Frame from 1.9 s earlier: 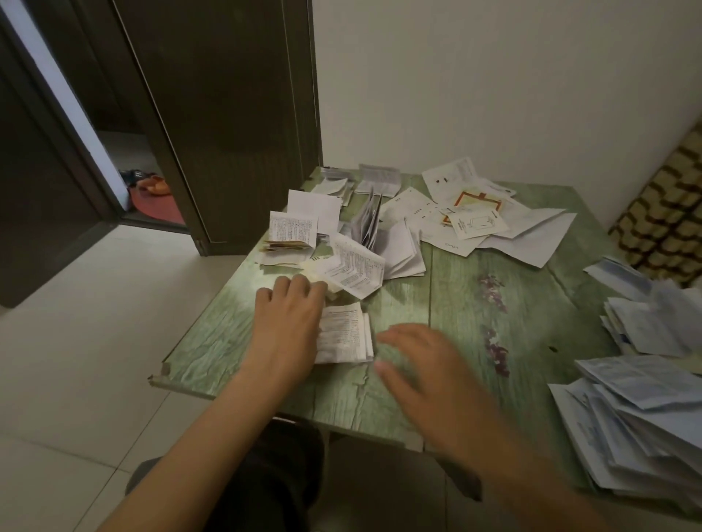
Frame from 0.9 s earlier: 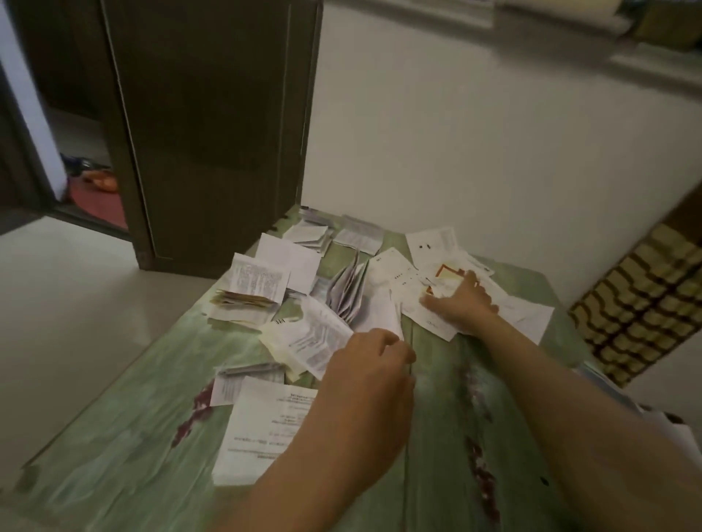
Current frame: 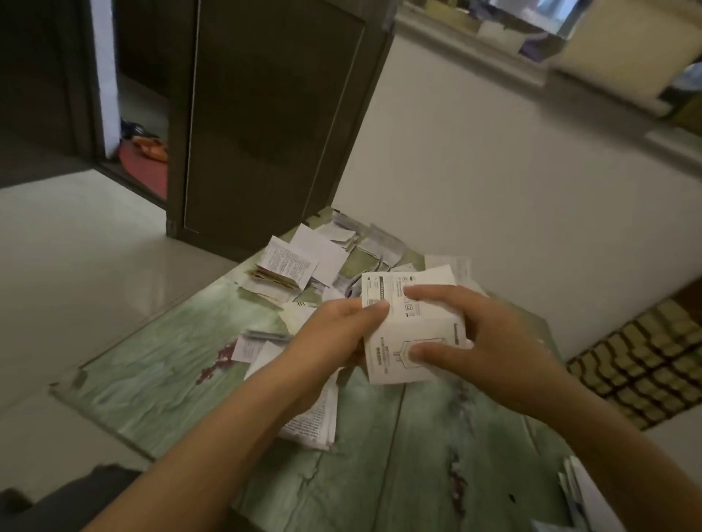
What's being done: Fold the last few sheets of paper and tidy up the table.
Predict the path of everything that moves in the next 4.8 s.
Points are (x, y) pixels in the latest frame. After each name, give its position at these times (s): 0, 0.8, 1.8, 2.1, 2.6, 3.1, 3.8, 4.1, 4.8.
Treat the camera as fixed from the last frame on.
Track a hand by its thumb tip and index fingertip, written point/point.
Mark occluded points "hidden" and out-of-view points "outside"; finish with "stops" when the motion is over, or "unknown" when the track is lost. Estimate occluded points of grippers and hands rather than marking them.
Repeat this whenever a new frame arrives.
small leaflet with a product drawing: (411, 326) (310, 355) (271, 378) (271, 378) (271, 378) (271, 378) hidden hidden hidden
red-bordered certificate with white back: (464, 304) (464, 304) (456, 306) (453, 300) (423, 320) (391, 323) (259, 395) (273, 391) (273, 391)
left hand: (388, 301)/(400, 318) (298, 319)/(297, 333) (403, 317)/(406, 320) (414, 312)/(421, 316) (421, 308)/(433, 304) (382, 304)/(384, 314) (291, 262)/(305, 260) (295, 264)/(310, 261) (390, 302)/(406, 300)
right hand: (403, 346)/(403, 284) (353, 329)/(349, 348) (449, 325)/(448, 313) (452, 309)/(457, 301) (433, 326)/(433, 302) (411, 319)/(415, 320) (262, 428)/(272, 436) (292, 393)/(297, 407) (441, 374)/(430, 336)

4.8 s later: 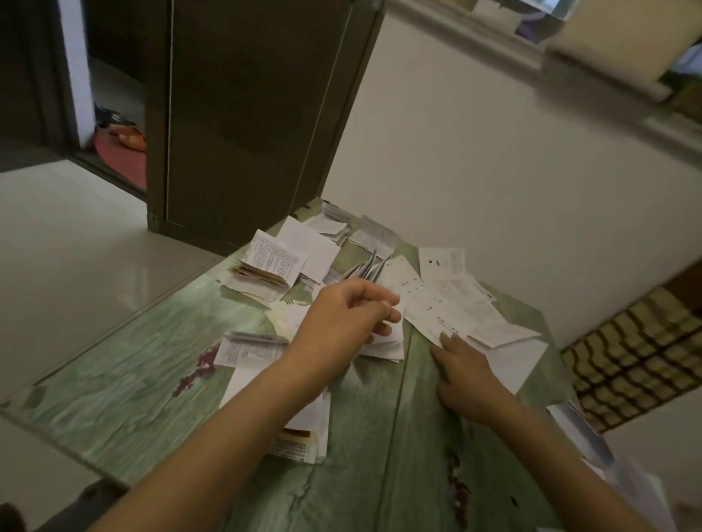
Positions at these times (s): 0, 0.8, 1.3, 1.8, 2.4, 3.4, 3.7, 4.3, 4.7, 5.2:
white folding instruction leaflet: (426, 305) (492, 286) (449, 337) (387, 305) (343, 314) (320, 290) (254, 404) (277, 436) stops
large thin printed sheet with blank back: (516, 361) (516, 361) (516, 361) (516, 361) (516, 361) (516, 361) (516, 361) (516, 361) (510, 354) (512, 311)
left hand: (385, 301)/(403, 299) (394, 314)/(408, 309) (427, 297)/(441, 292) (355, 279)/(371, 260) (344, 273)/(369, 271) (246, 206)/(287, 236) (210, 206)/(252, 224) (349, 259)/(377, 284) (398, 286)/(417, 314) (430, 322)/(435, 357)
right hand: (438, 372)/(426, 332) (531, 289)/(533, 257) (496, 271)/(498, 228) (449, 285)/(497, 232) (379, 312)/(382, 252) (374, 329)/(354, 321) (303, 446)/(296, 414) (450, 362)/(443, 340) (460, 383)/(477, 377) (576, 311)/(554, 298)

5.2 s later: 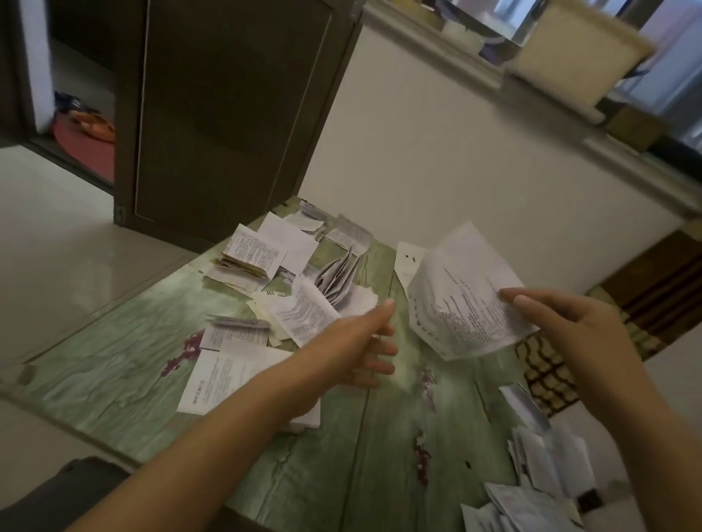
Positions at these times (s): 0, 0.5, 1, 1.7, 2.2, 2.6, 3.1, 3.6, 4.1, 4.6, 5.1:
large thin printed sheet with blank back: (466, 294) (435, 274) (385, 326) (332, 328) (338, 339) (350, 327) (340, 323) (333, 321) (302, 367) (300, 387) (271, 383)
left hand: (399, 303)/(404, 336) (396, 291)/(407, 310) (379, 325)/(378, 307) (319, 234)/(380, 273) (368, 310)/(370, 301) (358, 307)/(368, 319) (353, 305)/(362, 320) (345, 303)/(361, 313) (354, 311)/(351, 328) (374, 320)/(370, 329) (365, 306)/(356, 318)
right hand: (517, 294)/(500, 284) (512, 310)/(504, 294) (455, 316)/(467, 308) (395, 340)/(391, 291) (400, 331)/(404, 294) (406, 331)/(399, 320) (407, 329)/(394, 325) (405, 327)/(391, 304) (403, 350)/(370, 349) (363, 337)/(359, 342) (397, 358)/(401, 366)

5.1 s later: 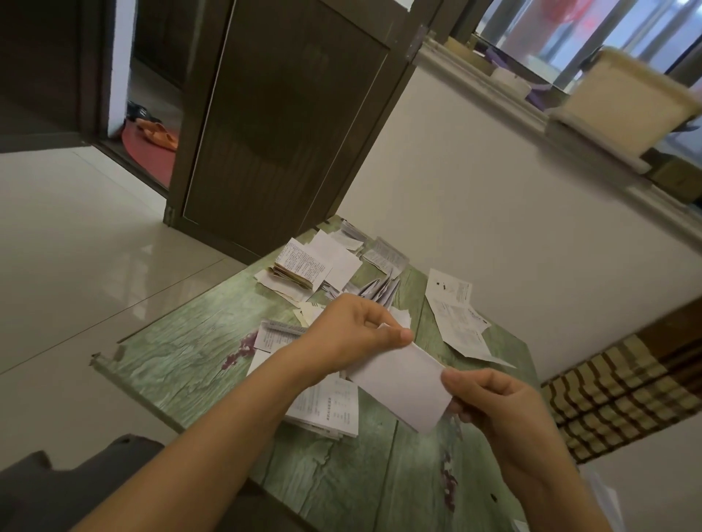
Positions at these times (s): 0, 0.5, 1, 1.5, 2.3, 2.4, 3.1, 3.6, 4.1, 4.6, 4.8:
large thin printed sheet with blank back: (401, 380) (396, 354) (407, 355) (398, 351) (402, 359) (402, 359) (412, 359) (420, 358) (411, 355) (410, 349) (408, 348)
left hand: (414, 329)/(404, 338) (390, 294)/(395, 317) (393, 325)/(394, 334) (406, 315)/(405, 314) (407, 313)/(410, 313) (409, 315)/(410, 313) (404, 295)/(417, 310) (403, 308)/(418, 316) (398, 292)/(400, 312) (393, 291)/(408, 299) (402, 288)/(414, 294)
right hand: (441, 380)/(442, 389) (427, 348)/(402, 346) (429, 344)/(416, 326) (420, 315)/(419, 329) (415, 322)/(428, 329) (414, 321)/(431, 324) (425, 311)/(435, 309) (437, 306)/(436, 315) (437, 302)/(435, 315) (447, 301)/(446, 314) (447, 302)/(446, 317)

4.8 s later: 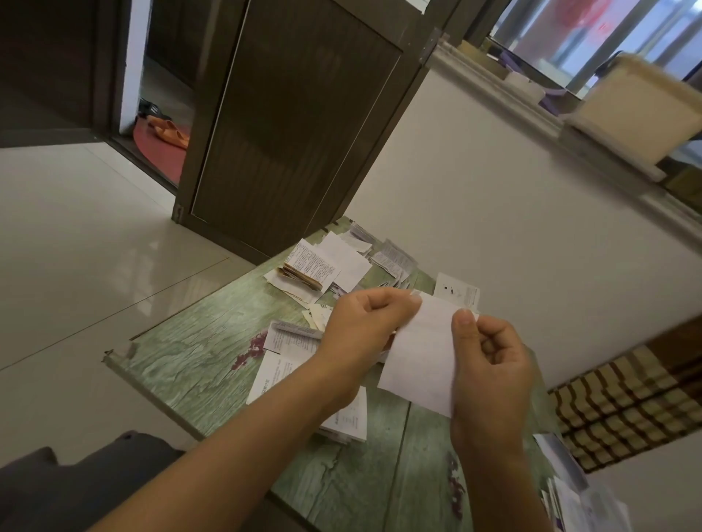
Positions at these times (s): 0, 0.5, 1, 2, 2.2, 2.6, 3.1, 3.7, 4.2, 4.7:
large thin printed sheet with blank back: (422, 354) (419, 344) (423, 356) (425, 417) (425, 423) (434, 401) (400, 368) (316, 398) (294, 397) (294, 397)
white vivo quick-start guide: (457, 293) (457, 293) (457, 293) (457, 293) (457, 293) (457, 293) (457, 293) (457, 293) (457, 293) (458, 313)
left hand: (417, 294)/(430, 300) (421, 304)/(427, 313) (426, 316)/(431, 323) (441, 364)/(415, 384) (443, 378)/(416, 394) (434, 362)/(426, 379) (391, 309)/(381, 299) (310, 361)/(312, 340) (407, 355)/(406, 336) (455, 358)/(460, 349)
right hand: (463, 309)/(462, 324) (431, 308)/(458, 293) (432, 325)/(433, 319) (438, 362)/(445, 360) (445, 346)/(439, 347) (453, 338)/(474, 342) (441, 322)/(453, 330) (321, 400)/(328, 369) (451, 345)/(437, 343) (467, 372)/(470, 363)

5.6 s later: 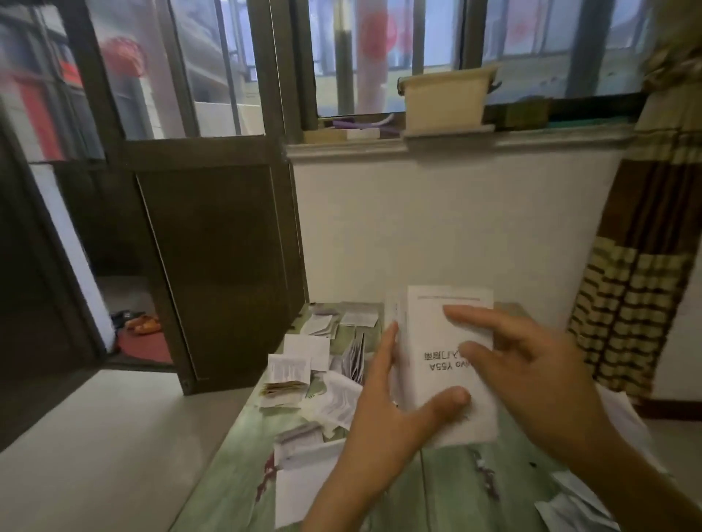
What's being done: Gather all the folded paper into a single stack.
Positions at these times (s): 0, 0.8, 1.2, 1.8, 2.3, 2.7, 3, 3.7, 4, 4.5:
white vivo quick-start guide: (444, 364) (357, 438) (325, 477) (340, 397) (323, 483) (357, 470) stops
small printed slip with blue logo: (446, 322) (446, 322) (446, 322) (446, 322) (446, 322) (446, 322) (446, 322) (438, 329) (387, 328) (312, 391)
left hand: (477, 387)/(413, 323) (335, 427)/(343, 419) (323, 437)/(277, 412) (241, 446)/(246, 422) (266, 444)/(277, 430) (355, 392)/(367, 383) (370, 360)/(382, 352) (358, 374)/(369, 372) (360, 369)/(361, 356) (306, 387)/(326, 372)
right hand: (460, 340)/(446, 306) (414, 411)/(403, 398) (354, 471)/(340, 506) (385, 420)/(367, 395) (392, 515)/(347, 497) (416, 414)/(391, 393) (441, 351)/(442, 332) (438, 335)/(441, 341) (397, 320)/(388, 321) (329, 396)/(327, 411)

